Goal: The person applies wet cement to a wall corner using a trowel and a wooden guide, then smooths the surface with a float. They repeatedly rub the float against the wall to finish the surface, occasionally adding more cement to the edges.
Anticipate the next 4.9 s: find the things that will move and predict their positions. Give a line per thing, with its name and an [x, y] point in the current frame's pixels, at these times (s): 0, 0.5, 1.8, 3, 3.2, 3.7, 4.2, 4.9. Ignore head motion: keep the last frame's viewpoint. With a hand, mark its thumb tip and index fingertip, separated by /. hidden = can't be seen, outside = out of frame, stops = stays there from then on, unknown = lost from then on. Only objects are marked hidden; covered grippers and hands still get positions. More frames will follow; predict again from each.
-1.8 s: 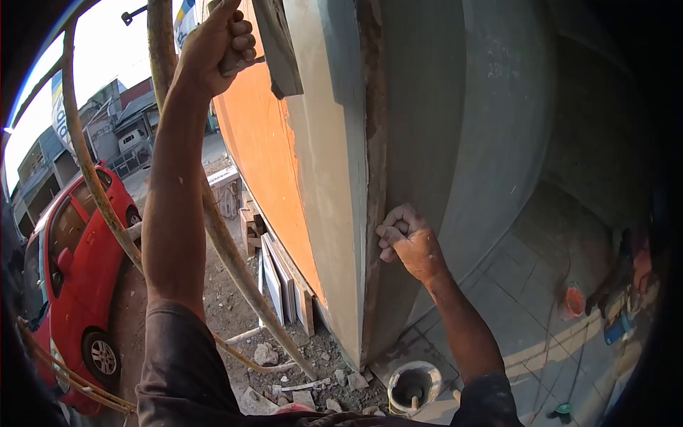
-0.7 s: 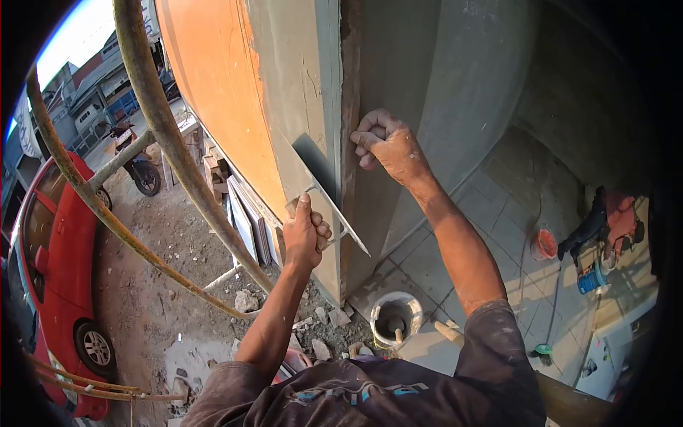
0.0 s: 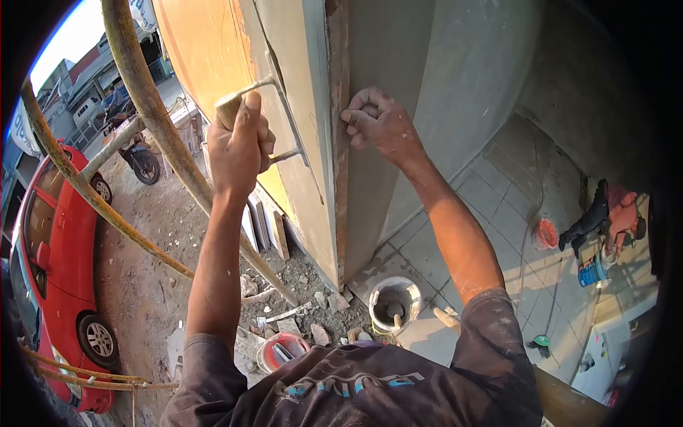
steel trowel with wooden handle: [282, 112] [328, 210] [245, 235] [362, 324] [363, 320] [347, 303] [341, 284] [343, 271]
left hand: [250, 95]/[252, 114] [319, 222]/[317, 230] [235, 250]/[232, 256] [344, 352]/[342, 335] [330, 345]/[327, 336] [308, 379]/[304, 377] [335, 408]/[328, 406] [329, 409]/[326, 411]
right hand: [347, 113]/[352, 118] [346, 114]/[352, 115] [347, 115]/[348, 115] [352, 334]/[351, 333] [355, 330]/[354, 329] [331, 324]/[337, 326] [321, 301]/[326, 300] [323, 284]/[328, 285]

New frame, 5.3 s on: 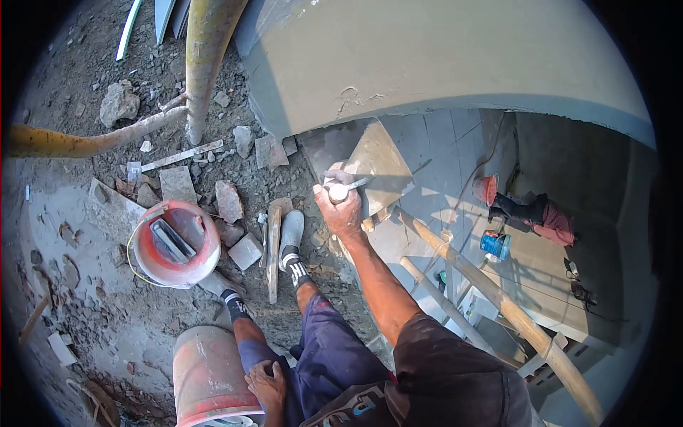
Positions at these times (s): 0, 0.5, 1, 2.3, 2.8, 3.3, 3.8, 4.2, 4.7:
steel trowel with wooden handle: [371, 174] [348, 138] [422, 106] [394, 232] [378, 207] [371, 195] stops
black rectangular float: [172, 241] [172, 241] [172, 241] [172, 241] [172, 241] [170, 240] [177, 247] [215, 287] [486, 248]
left hand: [275, 366]/[268, 366] [271, 366]/[264, 366] [262, 365]/[255, 364] [286, 361]/[257, 345] [294, 345]/[264, 334] [178, 247]/[166, 256] [172, 252]/[175, 255] [200, 304]/[223, 291] [506, 292]/[508, 255]
right hand: [316, 188]/[327, 177] [303, 149]/[319, 147] [362, 114]/[380, 116] [386, 230]/[393, 233] [381, 204]/[383, 204] [381, 201]/[382, 192] [385, 284]/[385, 278] [383, 324]/[377, 316] [533, 173]/[522, 168]

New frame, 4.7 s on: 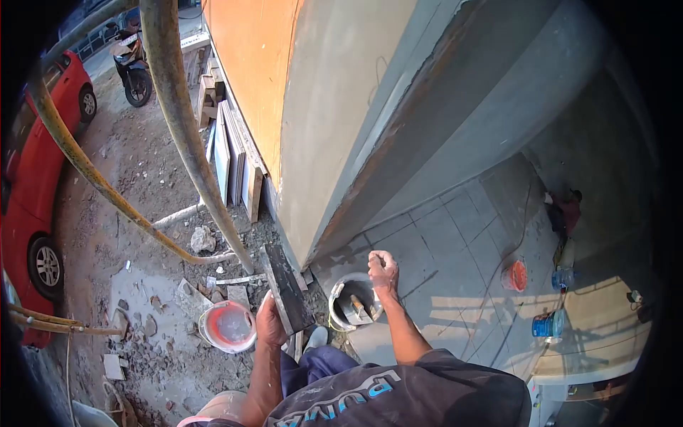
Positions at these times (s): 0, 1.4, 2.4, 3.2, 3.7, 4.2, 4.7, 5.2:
black rectangular float: [285, 288] hidden hidden [307, 206] outside hidden [313, 172] outside
right hand: [372, 256]/[370, 256] [397, 133]/[400, 134] stops

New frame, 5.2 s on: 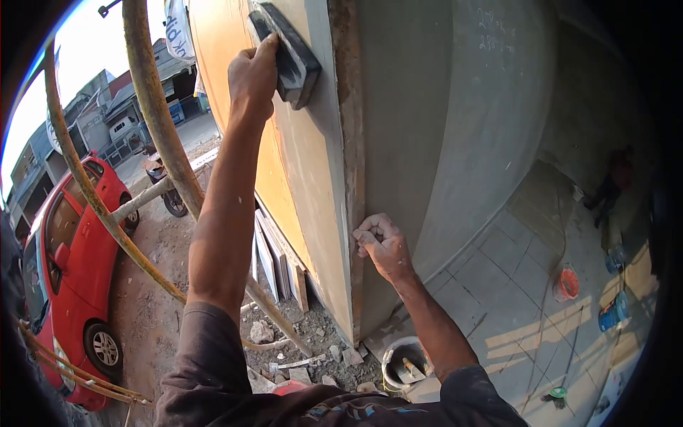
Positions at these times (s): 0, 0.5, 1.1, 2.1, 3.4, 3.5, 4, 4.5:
black rectangular float: [286, 56] [299, 157] [291, 120] [299, 159] [283, 51] [282, 42] [319, 229] [280, 78]
left hand: [274, 38]/[275, 55] [297, 162]/[293, 161] [283, 118]/[282, 122] [295, 164]/[292, 161] unknown

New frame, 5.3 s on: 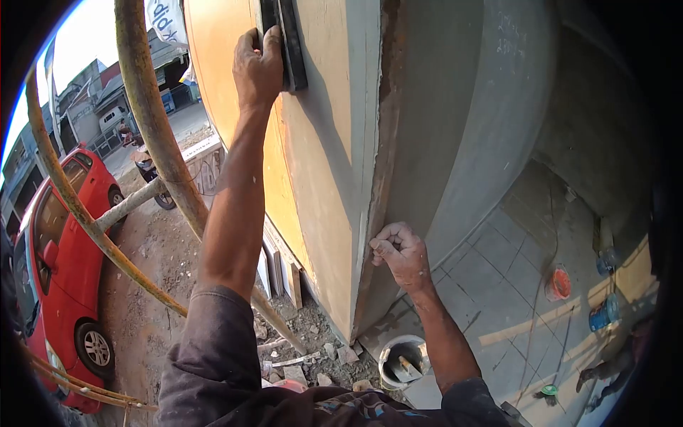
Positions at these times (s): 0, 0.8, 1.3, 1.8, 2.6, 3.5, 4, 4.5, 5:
black rectangular float: [284, 41] outside [325, 239] [302, 31] outside [290, 13] [336, 277] [322, 198] [318, 125]
left hand: [276, 42]/[268, 46] outside [321, 242]/[313, 231] [294, 20]/[282, 23] outside outside [331, 273]/[328, 269] [320, 201]/[310, 194] [315, 139]/[311, 137]

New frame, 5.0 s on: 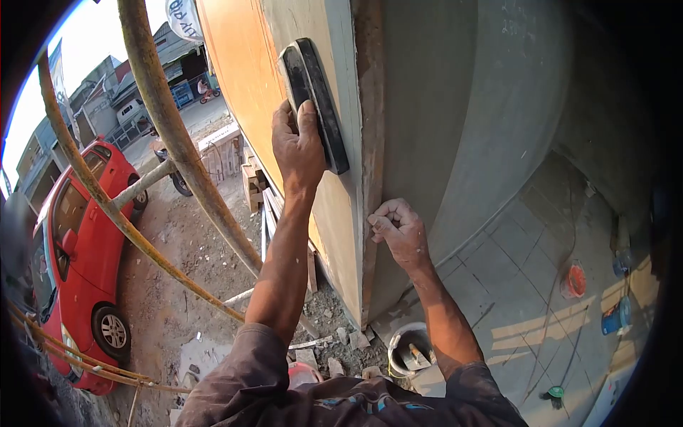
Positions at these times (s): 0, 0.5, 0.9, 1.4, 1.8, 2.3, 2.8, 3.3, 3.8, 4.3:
black rectangular float: [314, 106] [293, 40] [313, 98] [328, 181] [320, 43] [344, 265] [348, 267] [346, 218] [338, 214] [346, 245]
left hand: [310, 119]/[309, 117] [283, 34]/[282, 45] [305, 98]/[298, 97] [322, 180]/[320, 178] [293, 8]/[287, 13] [340, 262]/[337, 259] [346, 267]/[340, 262] [338, 229]/[327, 222] [331, 221]/[325, 219] [341, 248]/[335, 245]

